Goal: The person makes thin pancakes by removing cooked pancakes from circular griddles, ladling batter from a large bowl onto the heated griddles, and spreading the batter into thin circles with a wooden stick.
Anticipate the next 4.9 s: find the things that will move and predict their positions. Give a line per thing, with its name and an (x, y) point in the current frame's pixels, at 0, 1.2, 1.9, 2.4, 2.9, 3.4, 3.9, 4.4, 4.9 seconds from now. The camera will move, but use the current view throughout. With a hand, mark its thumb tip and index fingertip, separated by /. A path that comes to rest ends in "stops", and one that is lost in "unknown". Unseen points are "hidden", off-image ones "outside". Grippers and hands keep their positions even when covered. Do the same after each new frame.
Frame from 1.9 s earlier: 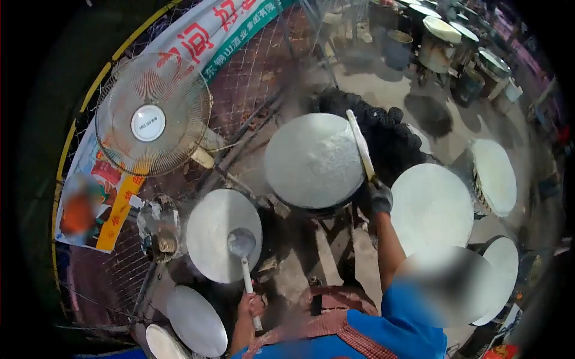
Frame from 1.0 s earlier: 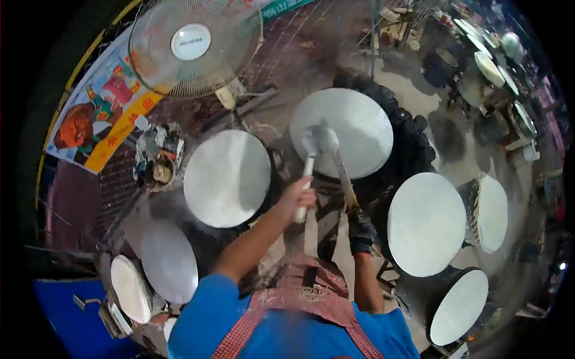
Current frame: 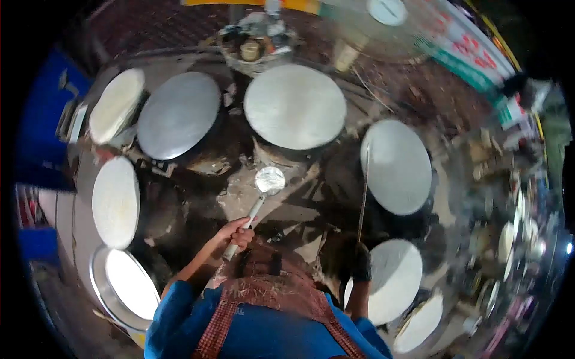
metal ladle with white handle: (256, 208) (153, 324) (140, 317) (128, 292) (114, 281) (112, 273) (120, 243) (115, 231) (143, 128)
long wooden spreading stick: (364, 197) (124, 269) (64, 226) hidden (79, 49) (124, 43) (114, 133) (144, 160) (202, 123)
thin round pancake: (116, 202) (92, 231) (82, 203) (77, 134) (131, 54) (187, 49) (146, 62) (177, 113) (180, 114)
left hand: (248, 218)/(253, 223) (161, 332)/(158, 327) (147, 325)/(145, 320) (138, 300)/(133, 294) (121, 291)/(118, 280) (119, 288)/(118, 281) (122, 259)/(124, 248) (116, 248)/(114, 248) (147, 136)/(146, 140)
right hand: (354, 250)/(356, 243) (126, 240)/(122, 236) (71, 196)/(70, 186) (61, 104)/(64, 97) (83, 48)/(85, 44) (150, 11)/(151, 7) (141, 87)/(140, 83) (178, 161)/(182, 153) (221, 164)/(224, 158)

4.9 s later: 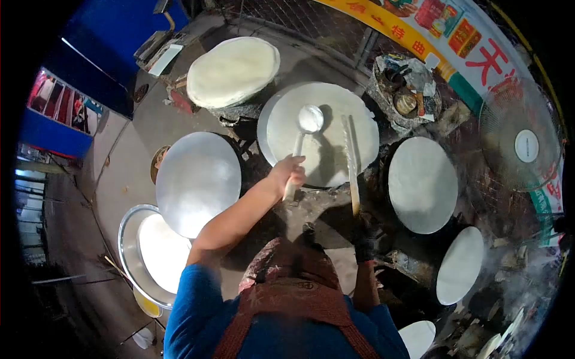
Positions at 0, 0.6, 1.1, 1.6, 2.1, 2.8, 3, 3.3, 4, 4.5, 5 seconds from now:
metal ladle with white handle: (298, 146) (293, 148) (245, 173) (241, 233) (215, 264) (178, 289) (183, 287) (132, 307) (117, 309) (167, 263) (176, 188)
long wooden spreading stick: (351, 166) (332, 166) (342, 170) (322, 170) (269, 179) (165, 282) (179, 277) (158, 280) (149, 274) (229, 241) (213, 186)
left hand: (301, 160)/(296, 162) (297, 156)/(293, 159) (236, 198)/(249, 185) (236, 252)/(246, 241) (216, 279)/(224, 268) (181, 291)/(184, 291) (184, 287)/(188, 286) (133, 306)/(136, 311) (118, 311)/(119, 312) (165, 261)/(165, 270) (181, 199)/(174, 189)
right hand: (356, 220)/(358, 213) (349, 225)/(355, 219) (351, 216)/(358, 209) (350, 216)/(357, 208) (322, 219)/(318, 215) (168, 274)/(170, 266) (188, 276)/(190, 265) (172, 287)/(171, 276) (172, 284)/(173, 274) (276, 269)/(284, 258) (252, 220)/(250, 206)

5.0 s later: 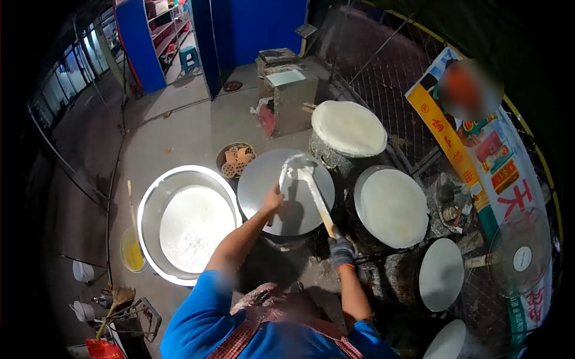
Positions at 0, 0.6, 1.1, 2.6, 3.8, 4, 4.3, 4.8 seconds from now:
metal ladle with white handle: (282, 181) (247, 175) (220, 228) (207, 264) (210, 291) (204, 293) (190, 294) (181, 304)
long wooden spreading stick: (318, 199) (298, 181) (322, 194) (287, 173) (298, 191) (272, 199) (337, 239) (304, 239)
left hand: (279, 192)/(280, 180) (245, 202)/(240, 184) (217, 255)/(212, 238) (223, 282)/(213, 275) (226, 302)/(220, 298) (221, 305)/(214, 300) (200, 307)/(193, 299) (188, 321)/(185, 309)
right hand: (334, 241)/(338, 230) (312, 211)/(314, 206) (316, 216)/(316, 215) (317, 191)/(315, 193) (316, 183)/(311, 184) (313, 196)/(310, 197) (340, 249)/(339, 249) (307, 275)/(313, 271)

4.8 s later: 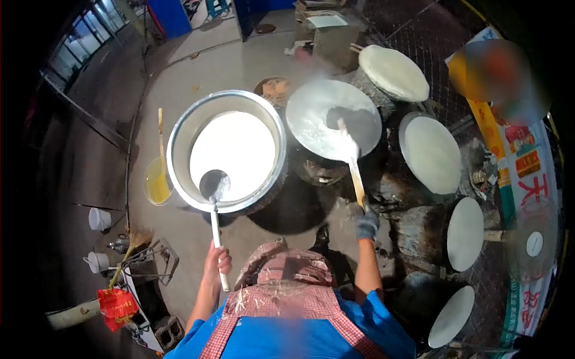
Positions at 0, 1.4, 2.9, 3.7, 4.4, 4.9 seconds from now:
metal ladle with white handle: (216, 229) (273, 205) (258, 194) (314, 140) (305, 191) (349, 211)
long wooden spreading stick: (352, 165) (367, 154) (367, 133) (338, 152) (362, 158) (401, 168)
left hand: (222, 249)/(219, 235) (273, 229)/(275, 221) (258, 208)/(256, 218) (315, 153)/(308, 159) (296, 204)/(291, 214) (343, 223)/(341, 232)
right hand: (352, 203)/(357, 201) (376, 179)/(379, 175) (376, 150)/(379, 144) (354, 195)/(358, 192) (371, 197)/(380, 193) (430, 191)/(430, 181)

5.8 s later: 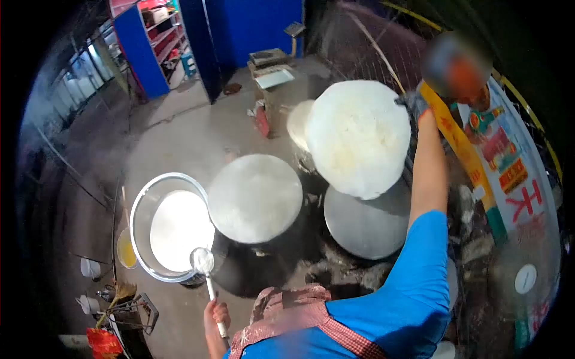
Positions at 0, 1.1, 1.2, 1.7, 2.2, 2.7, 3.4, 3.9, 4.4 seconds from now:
metal ladle with white handle: (210, 287) (241, 264) (248, 259) (289, 285) outside outside outside outside outside
long wooden spreading stick: (380, 54) (374, 132) (372, 143) (364, 346) outside outside outside outside hidden
thin round pancake: (358, 138) (330, 129) stops
left hand: (213, 300)/(215, 297) (234, 281)/(231, 291) (237, 277)/(232, 288) (268, 285)/(275, 289) outside outside outside outside outside
right hand: (394, 100)/(395, 100) (355, 162)/(357, 166) (356, 184)/(358, 189) outside outside outside outside unknown

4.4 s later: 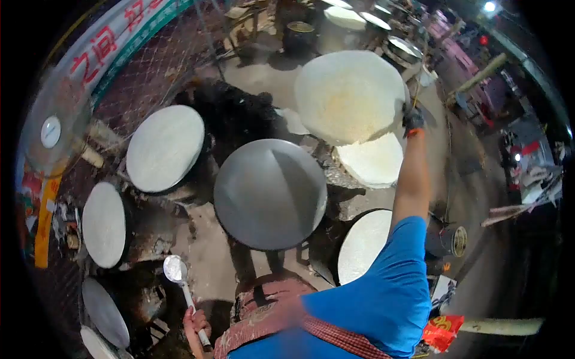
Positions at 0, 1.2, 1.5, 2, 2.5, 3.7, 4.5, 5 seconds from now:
metal ladle with white handle: (188, 295) (173, 325) (166, 347) (164, 345) (171, 352) outside outside hidden
long wooden spreading stick: (419, 81) (319, 240) (311, 238) (336, 221) (302, 248) outside outside hidden
thin round pancake: (350, 97) (365, 147) (365, 147) (365, 147) (365, 147) hidden hidden hidden
round metal griddle plate: (270, 194) (270, 194) (268, 195) (266, 180) (254, 205) hidden hidden hidden
left hand: (188, 309)/(194, 300) (174, 336)/(180, 328) (169, 355)/(171, 347) (169, 355)/(171, 348) (177, 358)/(177, 352) outside outside unknown
right hand: (401, 106)/(403, 111) (283, 267)/(282, 260) (282, 239)/(281, 235) (301, 205)/(298, 196) (265, 227)/(265, 222) outside outside unknown

